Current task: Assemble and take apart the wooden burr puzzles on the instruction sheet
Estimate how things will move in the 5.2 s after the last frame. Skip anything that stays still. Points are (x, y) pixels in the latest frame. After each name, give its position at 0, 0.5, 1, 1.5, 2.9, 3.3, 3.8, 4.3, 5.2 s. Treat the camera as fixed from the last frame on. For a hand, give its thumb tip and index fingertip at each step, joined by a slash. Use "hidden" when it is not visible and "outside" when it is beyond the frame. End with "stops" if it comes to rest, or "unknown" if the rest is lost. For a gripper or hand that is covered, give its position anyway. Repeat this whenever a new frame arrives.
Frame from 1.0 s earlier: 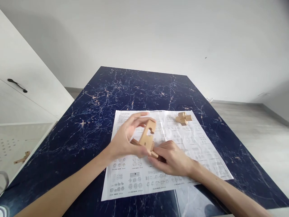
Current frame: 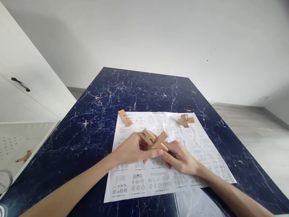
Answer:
flat slotted wooden piece marked 2: (158, 142) (124, 110) (115, 112) (114, 117) stops
flat notched wooden piece marked 3: (152, 139) (160, 132) (155, 131) (144, 128) (133, 116) stops
pale notched wooden block: (185, 121) (185, 121) (185, 121) (185, 121) (184, 119) (183, 121) (156, 144) (154, 139) (158, 143)
pale notched wooden block marked 1: (184, 117) (184, 117) (184, 117) (184, 117) (183, 117) (181, 118) (155, 140) (153, 129) (157, 134)
pale narrow-waisted wooden block: (188, 121) (188, 121) (188, 121) (188, 121) (187, 121) (185, 121) (162, 146) (157, 134) (161, 139)
left hand: (164, 154)/(158, 154) (129, 110)/(132, 118) (115, 114)/(115, 111) (132, 119)/(135, 111) (137, 124)/(139, 120) (140, 126)/(141, 120) (166, 153)/(163, 144) (162, 149)/(159, 128) (162, 153)/(163, 129)
right hand: (156, 152)/(166, 163) (162, 141)/(170, 157) (163, 132)/(160, 145) (157, 142)/(151, 143) (185, 118)/(187, 112) (177, 121)/(178, 114) (156, 151)/(153, 135) (167, 139)/(165, 128) (163, 142)/(160, 144)

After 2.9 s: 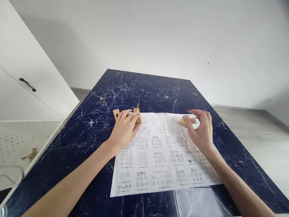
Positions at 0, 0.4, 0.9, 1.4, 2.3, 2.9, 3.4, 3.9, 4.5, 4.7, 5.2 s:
pale notched wooden block: (186, 119) (185, 122) (160, 142) (157, 137) (161, 141) (155, 131) (161, 137) (161, 140) (154, 133) (159, 142) (161, 141)
pale notched wooden block marked 1: (185, 117) (183, 118) (159, 138) (156, 128) (160, 133) (152, 124) (163, 130) (162, 132) (151, 130) (155, 136) (158, 133)
pale narrow-waisted wooden block: (189, 121) (187, 121) (166, 144) (160, 133) (164, 138) (156, 124) (165, 136) (166, 137) (159, 131) (161, 138) (163, 136)
left hand: (141, 124)/(142, 119) (144, 125)/(144, 120) (169, 150)/(165, 142) (165, 147)/(162, 127) (165, 151)/(166, 128) (150, 121)/(163, 135) (168, 145)/(165, 130) (167, 151)/(166, 124) (166, 137)/(159, 120) (168, 148)/(161, 122) (168, 149)/(164, 128)
right hand: (187, 118)/(189, 113) (179, 121)/(180, 115) (160, 149)/(157, 133) (170, 137)/(168, 127) (166, 140)/(163, 143) (164, 143)/(163, 145) (167, 140)/(166, 142) (169, 142)/(168, 138) (161, 146)/(162, 142) (166, 139)/(166, 134) (165, 139)/(165, 141)

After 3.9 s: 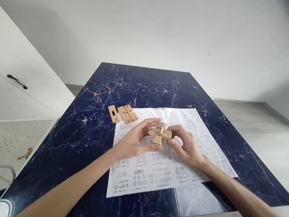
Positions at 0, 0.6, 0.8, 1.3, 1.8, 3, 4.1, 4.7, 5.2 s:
pale notched wooden block: (158, 137) (152, 130) (157, 139) (160, 138) (158, 137) (160, 141) (159, 143) (143, 121) (145, 118)
pale notched wooden block marked 1: (159, 129) (148, 127) (153, 133) (155, 130) (156, 132) (156, 135) (157, 134) (173, 119) (163, 126)
pale narrow-waisted wooden block: (163, 134) (156, 128) (159, 135) (161, 134) (162, 141) (163, 140) (163, 140) (171, 123) (161, 131)
left hand: (164, 150)/(164, 121) (163, 135)/(156, 116) (166, 146)/(158, 118) (166, 147)/(162, 124) (166, 146)/(162, 143) (168, 156)/(167, 131) (167, 152)/(165, 130) (150, 131)/(146, 109) (163, 140)/(158, 137)
right hand: (167, 139)/(166, 135) (158, 144)/(160, 140) (164, 136)/(163, 131) (163, 136)/(163, 138) (164, 143)/(165, 146) (164, 144)/(170, 149) (165, 143)/(169, 148) (178, 123)/(180, 137) (167, 133)/(166, 143)

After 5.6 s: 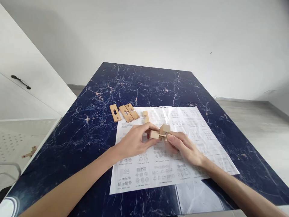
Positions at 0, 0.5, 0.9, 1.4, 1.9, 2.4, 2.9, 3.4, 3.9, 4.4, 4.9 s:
flat notched wooden piece marked 1: (126, 114) (126, 114) (126, 114) (126, 114) hidden hidden hidden (126, 110) (119, 112) (119, 118) (119, 118)
flat slotted wooden piece marked 2: (115, 113) (115, 113) (115, 113) (115, 113) (115, 113) (116, 113) (117, 114) (119, 115) (113, 118) (112, 120) (112, 120)
flat notched wooden piece marked 3: (132, 112) (132, 112) (132, 112) (132, 112) (134, 117) (127, 118) (134, 120) (133, 108) (129, 112) (126, 116) (126, 116)
pale notched wooden block marked 1: (164, 130) (147, 117) (140, 117) (141, 120) (133, 114) stops
pale narrow-waisted wooden block: (162, 136) (167, 117) (154, 123) (152, 120) (152, 120) (152, 120) (150, 119) (149, 120) (145, 118) (142, 112) (142, 112)
left hand: (161, 140)/(160, 136) (149, 123)/(142, 125) (155, 132)/(146, 132) (145, 127)/(144, 118) (145, 126)/(139, 112) (140, 122)/(130, 104) (131, 108)/(131, 105) (150, 128)/(151, 115) (148, 124)/(147, 114) (157, 144)/(155, 145) (156, 145)/(155, 146)
right hand: (166, 134)/(174, 150) (171, 121)/(170, 133) (163, 132)/(159, 127) (160, 137)/(156, 132) (160, 137)/(156, 132) (161, 136)/(157, 131) (160, 137)/(153, 129) (161, 137)/(152, 129) (161, 137)/(153, 128) (161, 136)/(154, 133) (163, 139)/(158, 141)

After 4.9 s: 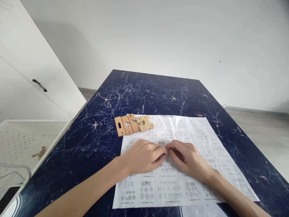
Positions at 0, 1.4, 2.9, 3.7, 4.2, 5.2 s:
flat notched wooden piece marked 1: (127, 125) (128, 123) (170, 146) (170, 146) hidden hidden
flat slotted wooden piece marked 2: (120, 126) (120, 126) (156, 147) (159, 134) (163, 136) (167, 140)
flat notched wooden piece marked 3: (134, 123) (134, 121) (174, 143) (174, 139) (173, 137) (174, 141)
left hand: (164, 155)/(162, 157) (134, 134)/(128, 112) (174, 166)/(169, 128) (169, 152)/(161, 117) (175, 155)/(163, 120) (180, 158)/(166, 123)
right hand: (172, 149)/(166, 152) (177, 154)/(179, 164) (184, 137)/(180, 139) (175, 142)/(177, 142) (179, 136)/(172, 136) (178, 140)/(171, 140)

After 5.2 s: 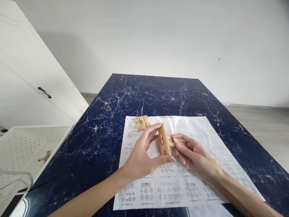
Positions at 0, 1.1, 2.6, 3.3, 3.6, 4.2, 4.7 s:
flat notched wooden piece marked 1: hidden hidden (163, 150) (162, 132) (153, 132) (163, 165) (167, 179)
flat slotted wooden piece marked 2: (164, 142) (169, 151) (185, 125) (176, 133) (170, 143) (168, 156) (172, 174)
flat notched wooden piece marked 3: (172, 142) (166, 148) (182, 120) (180, 138) (162, 141) (154, 162) hidden
left hand: (176, 159)/(163, 125) (181, 181)/(168, 128) (167, 154)/(168, 148) (165, 138)/(165, 143) (157, 133)/(148, 137) (170, 144)/(155, 154) (175, 161)/(161, 163)
right hand: (175, 142)/(169, 141) (175, 155)/(175, 166) (183, 128)/(183, 138) (175, 139)/(178, 146) (172, 148)/(175, 153) (165, 164)/(170, 173) (168, 167)/(169, 176)

